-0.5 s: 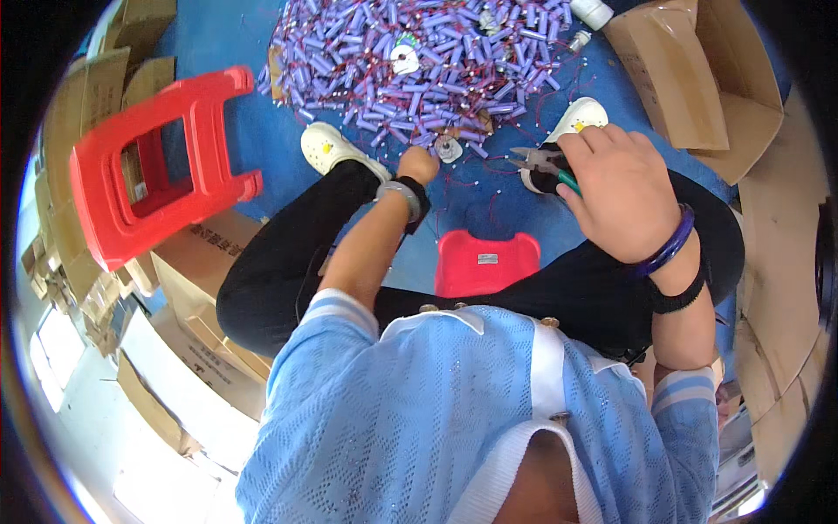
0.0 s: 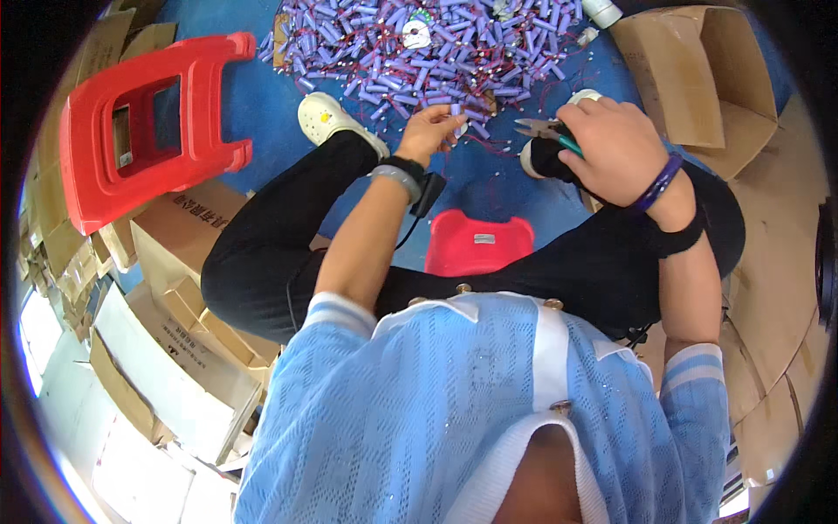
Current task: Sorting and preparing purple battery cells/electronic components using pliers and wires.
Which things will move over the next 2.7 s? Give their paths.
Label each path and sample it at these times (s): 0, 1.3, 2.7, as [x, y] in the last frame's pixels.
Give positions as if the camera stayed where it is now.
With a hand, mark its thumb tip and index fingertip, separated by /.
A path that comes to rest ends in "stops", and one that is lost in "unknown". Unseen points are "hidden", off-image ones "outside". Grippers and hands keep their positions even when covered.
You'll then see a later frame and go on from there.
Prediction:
green-handled cutting pliers: [550, 130] [542, 130] [538, 111]
purple battery cell with wires: [457, 118] [489, 137] [475, 100]
left hand: [465, 119]/[458, 119] [492, 162]/[498, 138] [457, 114]/[472, 88]
right hand: [571, 151]/[573, 127] [555, 153]/[549, 119] [541, 134]/[545, 98]

